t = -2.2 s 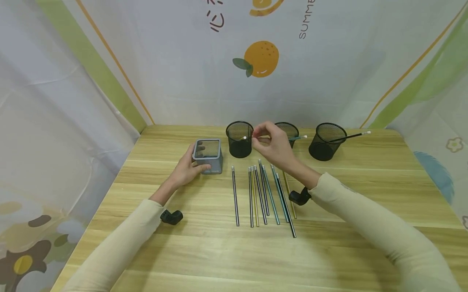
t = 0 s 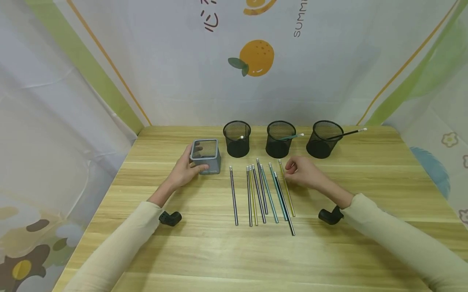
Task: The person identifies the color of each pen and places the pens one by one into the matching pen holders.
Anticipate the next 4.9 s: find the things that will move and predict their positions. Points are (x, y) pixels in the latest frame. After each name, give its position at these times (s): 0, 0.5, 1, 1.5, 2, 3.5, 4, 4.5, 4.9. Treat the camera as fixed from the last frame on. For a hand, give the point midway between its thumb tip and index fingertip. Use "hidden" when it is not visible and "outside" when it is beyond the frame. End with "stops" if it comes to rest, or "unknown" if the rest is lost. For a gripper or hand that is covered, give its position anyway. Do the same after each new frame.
yellow pencil: (287, 189) (287, 189) (287, 189) (289, 190) (293, 189) (296, 185) (294, 183) (292, 181) (289, 177)

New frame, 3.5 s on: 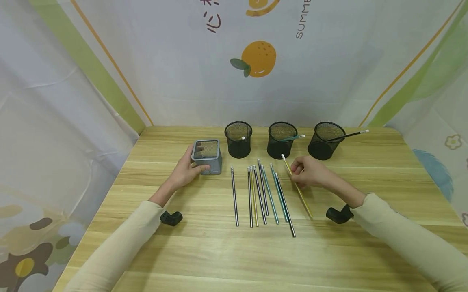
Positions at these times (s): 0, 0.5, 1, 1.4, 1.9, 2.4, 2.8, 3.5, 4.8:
yellow pencil: (297, 187) (295, 184) (293, 182) (290, 178) (286, 169) (281, 162) (277, 154) (270, 129) (252, 122)
right hand: (290, 176) (288, 175) (286, 173) (284, 170) (281, 164) (276, 157) (274, 150) (268, 128) (250, 121)

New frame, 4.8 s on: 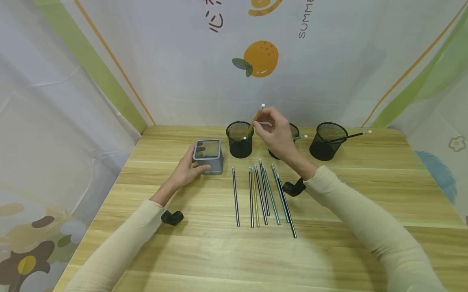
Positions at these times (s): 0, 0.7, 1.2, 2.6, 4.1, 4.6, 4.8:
yellow pencil: (254, 122) (244, 138) stops
right hand: (252, 121) (253, 127) (259, 130) (280, 160) (278, 183) (279, 184) (282, 185)

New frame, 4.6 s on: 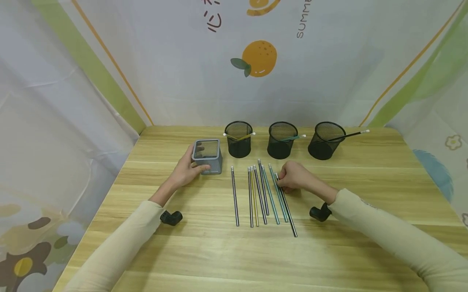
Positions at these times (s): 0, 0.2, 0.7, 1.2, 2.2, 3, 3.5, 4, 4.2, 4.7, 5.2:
black pencil: (287, 206) (287, 205) (293, 205) (297, 199) (313, 182) (328, 158) (350, 133) (367, 119) (369, 117) (353, 126) (347, 135)
right hand: (278, 184) (280, 184) (281, 185) (282, 181) (303, 161) (329, 138) (362, 115) (384, 105) (387, 105) (369, 114) (365, 112)

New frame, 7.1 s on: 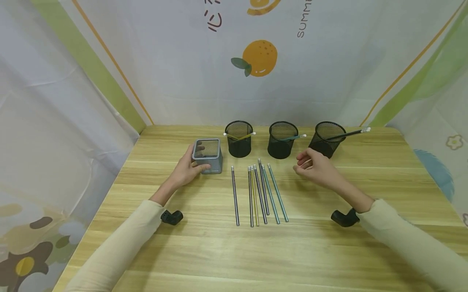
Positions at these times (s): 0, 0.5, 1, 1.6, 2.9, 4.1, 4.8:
teal pencil: (278, 192) (278, 192) (278, 192) (278, 192) (281, 193) (303, 178) (323, 154)
right hand: (293, 165) (285, 171) (282, 177) (275, 181) (276, 185) (298, 170) (320, 148)

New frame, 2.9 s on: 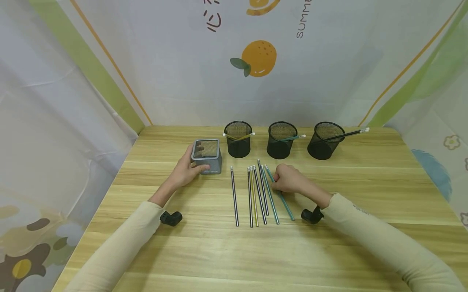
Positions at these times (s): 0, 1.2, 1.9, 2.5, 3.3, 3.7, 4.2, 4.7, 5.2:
teal pencil: (280, 193) (303, 179) (323, 154) (341, 132) (358, 116) (349, 117) (337, 118) (325, 121) (322, 121)
right hand: (275, 185) (297, 170) (320, 148) (340, 129) (356, 115) (346, 116) (336, 116) (324, 119) (322, 120)

